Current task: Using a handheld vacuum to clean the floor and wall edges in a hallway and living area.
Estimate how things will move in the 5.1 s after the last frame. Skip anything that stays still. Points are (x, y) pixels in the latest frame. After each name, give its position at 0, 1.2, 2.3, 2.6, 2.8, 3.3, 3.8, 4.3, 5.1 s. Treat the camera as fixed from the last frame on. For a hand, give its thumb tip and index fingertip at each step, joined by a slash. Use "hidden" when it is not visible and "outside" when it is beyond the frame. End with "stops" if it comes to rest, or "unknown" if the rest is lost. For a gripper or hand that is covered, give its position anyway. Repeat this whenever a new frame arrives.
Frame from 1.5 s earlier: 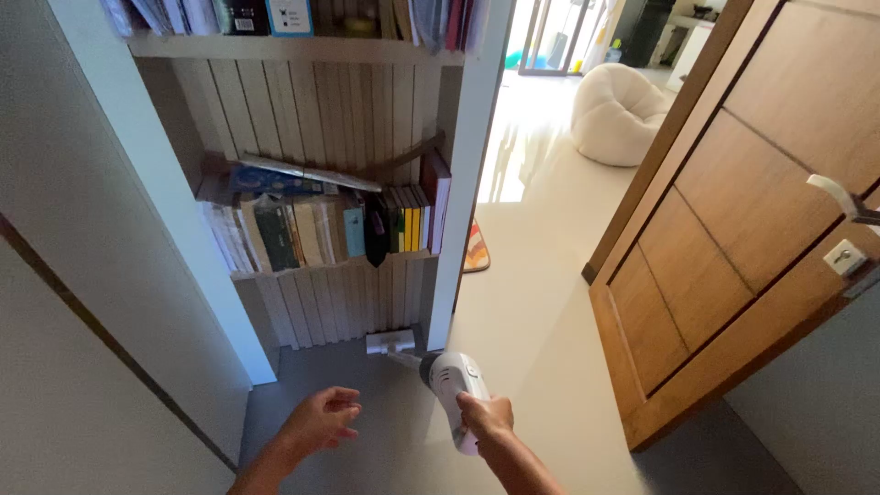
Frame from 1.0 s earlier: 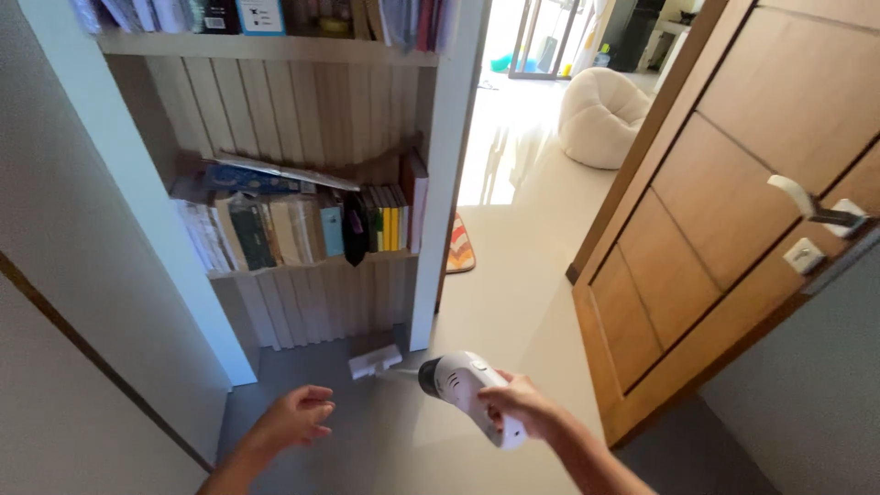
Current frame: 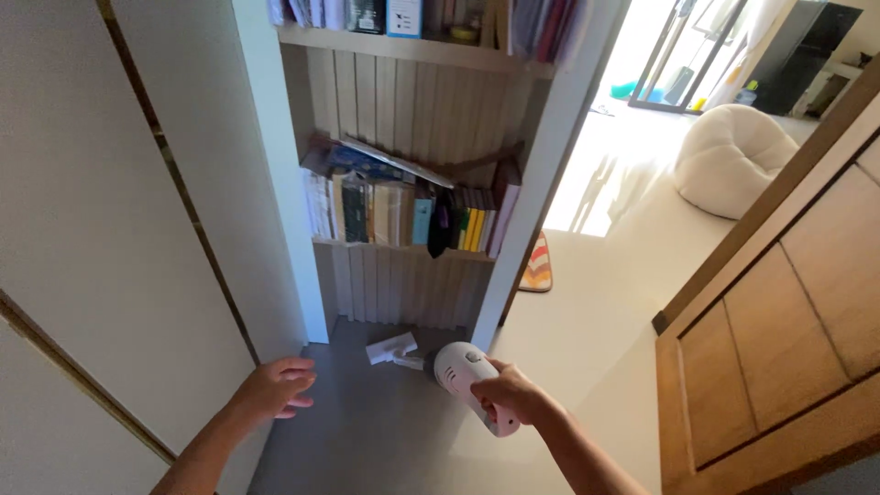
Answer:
white handheld stick vacuum: (457, 367) (382, 440) (617, 465) (568, 430) (558, 417) (529, 406) (508, 406) outside outside
left hand: (308, 376)/(308, 366) (299, 391)/(309, 383) (442, 426)/(441, 409) (434, 399)/(436, 387) (430, 385)/(430, 377) (433, 367)/(435, 362) (408, 375)/(408, 368) (475, 425)/(474, 412) (424, 451)/(424, 437)
right hand: (479, 392)/(475, 360) (400, 494)/(426, 436) outside/(682, 465) (592, 475)/(597, 435) (582, 459)/(585, 418) (544, 459)/(556, 413) (514, 451)/(526, 407) outside outside

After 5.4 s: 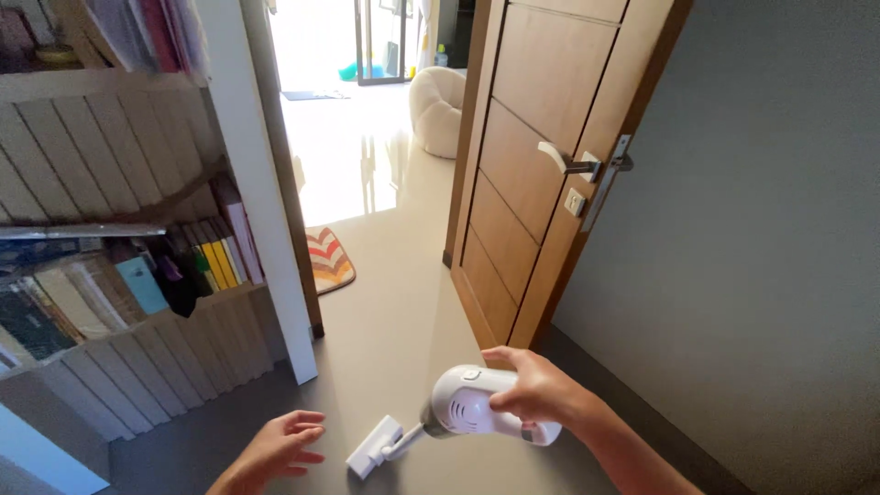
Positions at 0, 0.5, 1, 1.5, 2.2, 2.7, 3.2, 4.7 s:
white handheld stick vacuum: (457, 403) (475, 374) (395, 338) (357, 337) (435, 367) (457, 378) (423, 306) (438, 367)
left hand: (320, 427)/(321, 420) (381, 402)/(381, 395) (306, 375)/(311, 374) (295, 367)/(304, 366) (353, 366)/(362, 363) (373, 343)/(382, 340) (346, 289)/(355, 287) (351, 309)/(363, 308)
right hand: (496, 407)/(486, 356) (495, 380)/(487, 358) (402, 361)/(401, 343) (362, 380)/(373, 340) (472, 408)/(461, 369) (480, 397)/(504, 369) (429, 322)/(448, 304) (458, 412)/(454, 369)

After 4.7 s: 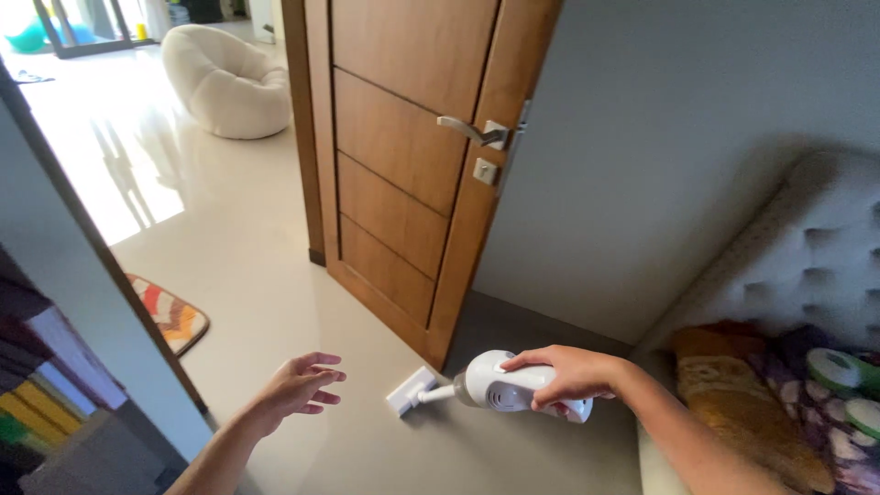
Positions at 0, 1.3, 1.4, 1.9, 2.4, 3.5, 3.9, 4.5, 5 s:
white handheld stick vacuum: (487, 381) (442, 306) (440, 285) (410, 258) (368, 251) (350, 228) (383, 226) (422, 236) (400, 236)
left hand: (335, 372)/(338, 362) (343, 314)/(343, 308) (346, 300)/(346, 297) (335, 292)/(327, 291) (292, 288)/(286, 288) (280, 269)/(279, 271) (298, 271)/(295, 273) (324, 286)/(319, 287) (292, 286)/(287, 288)
right hand: (542, 412)/(498, 373) (474, 323)/(452, 300) (472, 299)/(448, 279) (433, 270)/(413, 254) (392, 262)/(373, 247) (377, 239)/(360, 221) (415, 230)/(394, 214) (459, 236)/(431, 223) (439, 237)/(413, 224)

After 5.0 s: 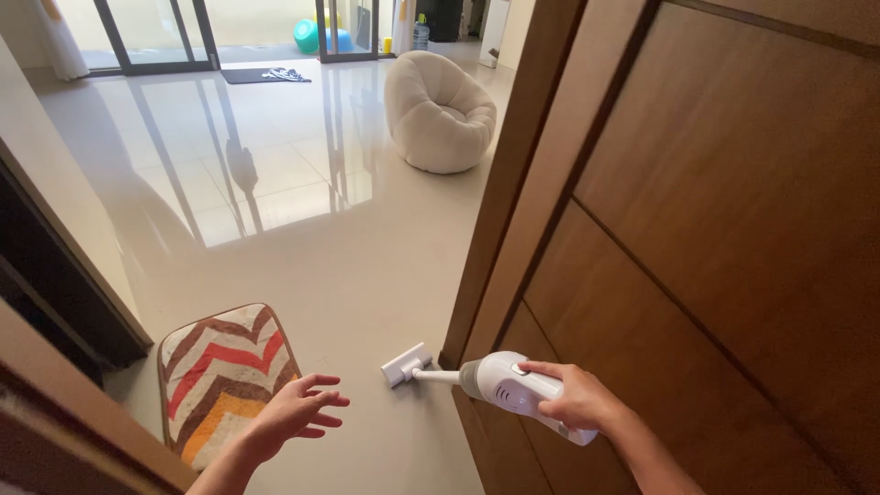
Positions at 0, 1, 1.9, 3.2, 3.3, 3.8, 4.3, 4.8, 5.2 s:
white handheld stick vacuum: (495, 378) (455, 330) (526, 390) (481, 390) (506, 405) (589, 493) (417, 410) (354, 385) (454, 448)
left hand: (336, 392)/(337, 383) (342, 349)/(344, 344) (352, 392)/(351, 381) (344, 392)/(344, 381) (358, 398)/(357, 387) (356, 440)/(352, 422) (266, 445)/(271, 430) (258, 418)/(264, 408) (303, 421)/(307, 405)
right hand: (549, 409)/(520, 366) (498, 345)/(477, 313) (593, 404)/(544, 365) (528, 409)/(508, 366) (561, 430)/(539, 380) outside/(611, 467) (461, 441)/(435, 397) (376, 423)/(377, 384) (516, 481)/(491, 449)

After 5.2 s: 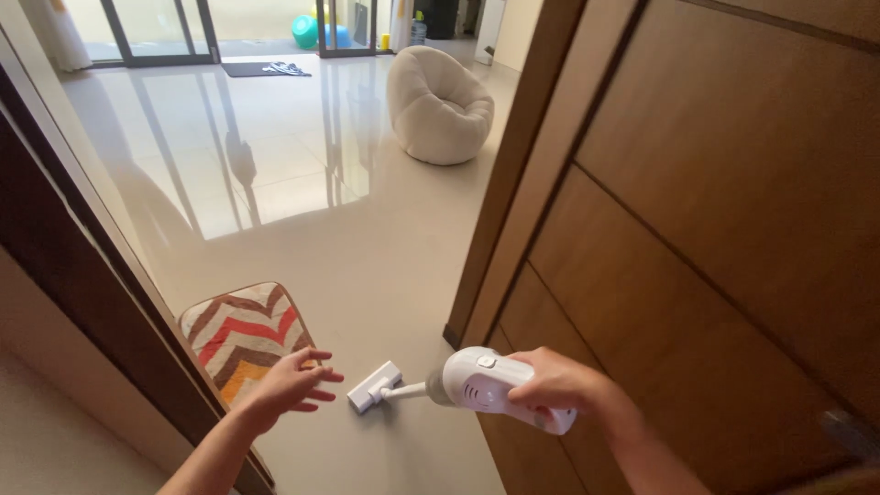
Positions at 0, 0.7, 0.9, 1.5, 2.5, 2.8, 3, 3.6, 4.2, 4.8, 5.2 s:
white handheld stick vacuum: (465, 378) (464, 434) (430, 425) (461, 458) (459, 393) (443, 369) (422, 351) (390, 346) (368, 338) (358, 297) (359, 307)
left hand: (328, 367)/(327, 356) (301, 404)/(300, 388) (294, 418)/(290, 399) (298, 434)/(293, 418) (380, 395)/(378, 382) (334, 353)/(337, 348) (320, 331)/(323, 328) (290, 329)/(292, 324) (281, 337)/(283, 334) (249, 347)/(250, 343) (235, 361)/(240, 355)
right hand: (518, 398)/(495, 380) (536, 464)/(496, 425) (486, 461)/(458, 423) (533, 478)/(499, 435) (478, 403)/(476, 360) (477, 387)/(458, 345) (451, 369)/(433, 332) (422, 360)/(408, 317) (391, 360)/(379, 324) (369, 292)/(353, 269) (379, 309)/(368, 291)

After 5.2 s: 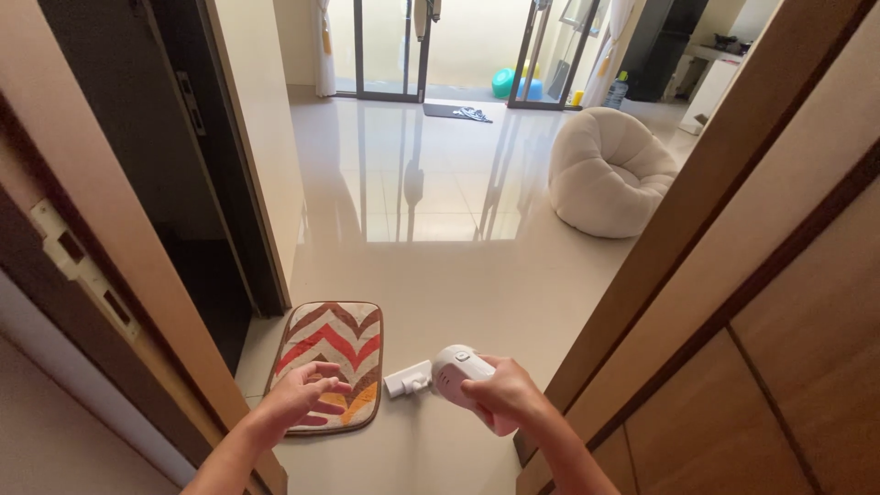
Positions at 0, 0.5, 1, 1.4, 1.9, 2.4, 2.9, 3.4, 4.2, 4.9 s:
white handheld stick vacuum: (455, 373) (499, 456) (489, 459) outside (445, 493) (457, 467) (490, 409) (467, 394) (451, 290) (449, 255)
left hand: (332, 378)/(339, 371) (313, 439)/(314, 421) (330, 489)/(331, 468) outside/(315, 490) outside (334, 460)/(334, 441) (327, 405)/(336, 395) (332, 365)/(338, 357) (334, 285)/(338, 286) (360, 252)/(362, 255)
right hand: (474, 385)/(469, 357) (555, 484)/(514, 431) (506, 493)/(505, 438) outside/(437, 477) (462, 465)/(483, 466) (487, 434)/(507, 438) (486, 428)/(503, 394) (490, 426)/(487, 400) (464, 298)/(470, 310) (469, 268)/(472, 254)

